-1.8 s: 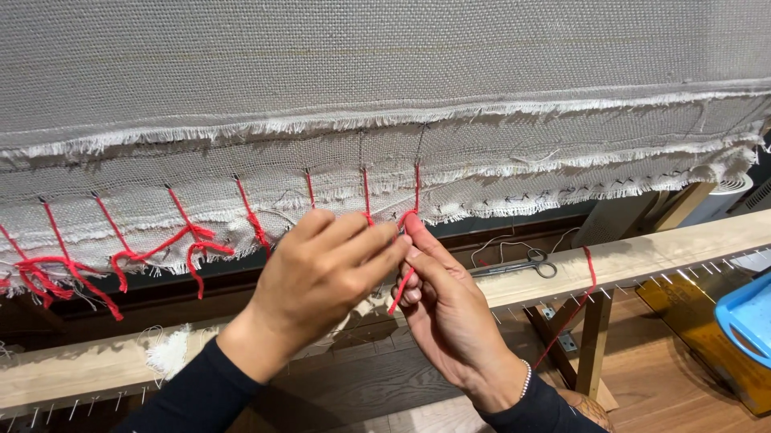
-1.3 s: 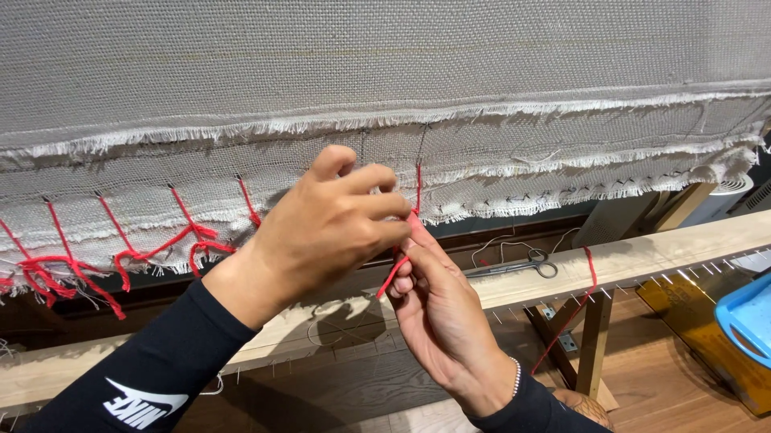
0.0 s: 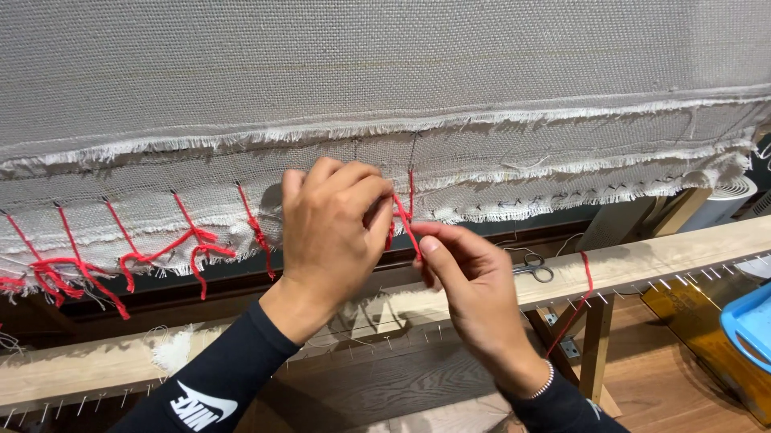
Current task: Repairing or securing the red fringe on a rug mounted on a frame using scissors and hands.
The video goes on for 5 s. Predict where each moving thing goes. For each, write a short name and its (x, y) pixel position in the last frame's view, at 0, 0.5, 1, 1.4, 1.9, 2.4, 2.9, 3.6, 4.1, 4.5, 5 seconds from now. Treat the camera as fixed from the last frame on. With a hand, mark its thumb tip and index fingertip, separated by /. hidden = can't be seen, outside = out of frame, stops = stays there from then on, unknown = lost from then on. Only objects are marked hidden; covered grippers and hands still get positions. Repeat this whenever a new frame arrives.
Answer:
red yarn strand: (405, 216) (406, 201) (404, 182) (399, 176) (395, 186) (395, 190) (401, 189) (414, 198) (400, 206) (403, 214) (412, 198)
left hand: (392, 198)/(387, 192) (396, 188)/(391, 188) (397, 184)/(391, 178) (394, 187)/(385, 172) (391, 239)/(387, 225) (376, 251)/(382, 224) (363, 252)/(381, 210) (367, 252)/(397, 207) (366, 253)/(389, 214) (372, 253)/(388, 216) (367, 243)/(404, 204)
right hand: (429, 243)/(415, 226) (435, 206)/(434, 185) (414, 198)/(413, 171) (401, 161)/(406, 151) (397, 160)/(403, 153) (398, 161)/(400, 153) (405, 164)/(408, 156) (447, 192)/(433, 166) (435, 216)/(407, 194) (444, 218)/(419, 197) (449, 216)/(435, 188)

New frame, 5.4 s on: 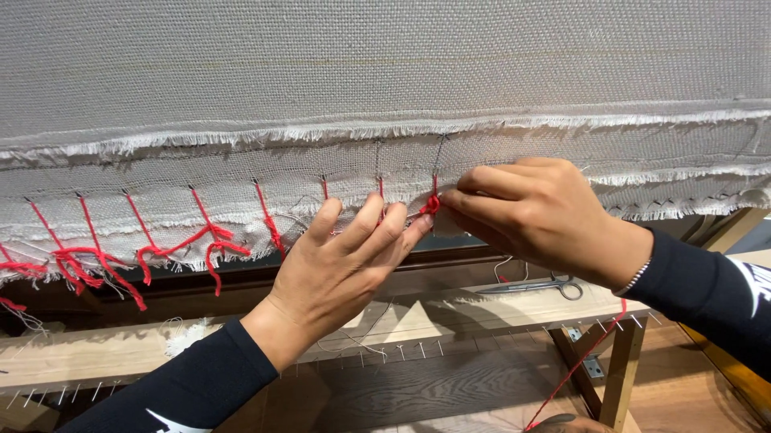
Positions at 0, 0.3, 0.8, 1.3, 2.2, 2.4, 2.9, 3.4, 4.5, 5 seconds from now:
red yarn strand: (432, 203) (430, 203) (442, 209) (440, 208) (429, 219) (427, 219) (432, 220) (433, 213) (425, 235) (428, 230)
left hand: (386, 249)/(422, 211) (392, 250)/(419, 210) (391, 248)/(424, 209) (393, 250)/(424, 209) (415, 252)/(415, 213) (420, 237)/(414, 215) (412, 233)/(410, 224) (430, 249)/(426, 237) stops
right hand: (457, 221)/(447, 196) (447, 218)/(444, 195) (477, 242)/(485, 214) (449, 230)/(444, 198) (458, 258)/(447, 229) (452, 259)/(442, 231) (441, 257)/(447, 234) (439, 251)/(445, 234) (431, 268)/(420, 264) (437, 265)/(433, 247)

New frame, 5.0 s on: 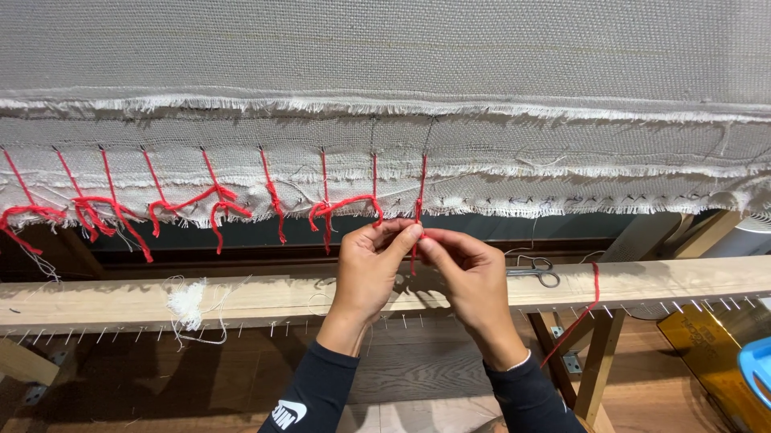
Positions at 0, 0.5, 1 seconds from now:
right hand: (424, 248)/(422, 232) (431, 226)/(418, 224) (425, 218)/(412, 220)

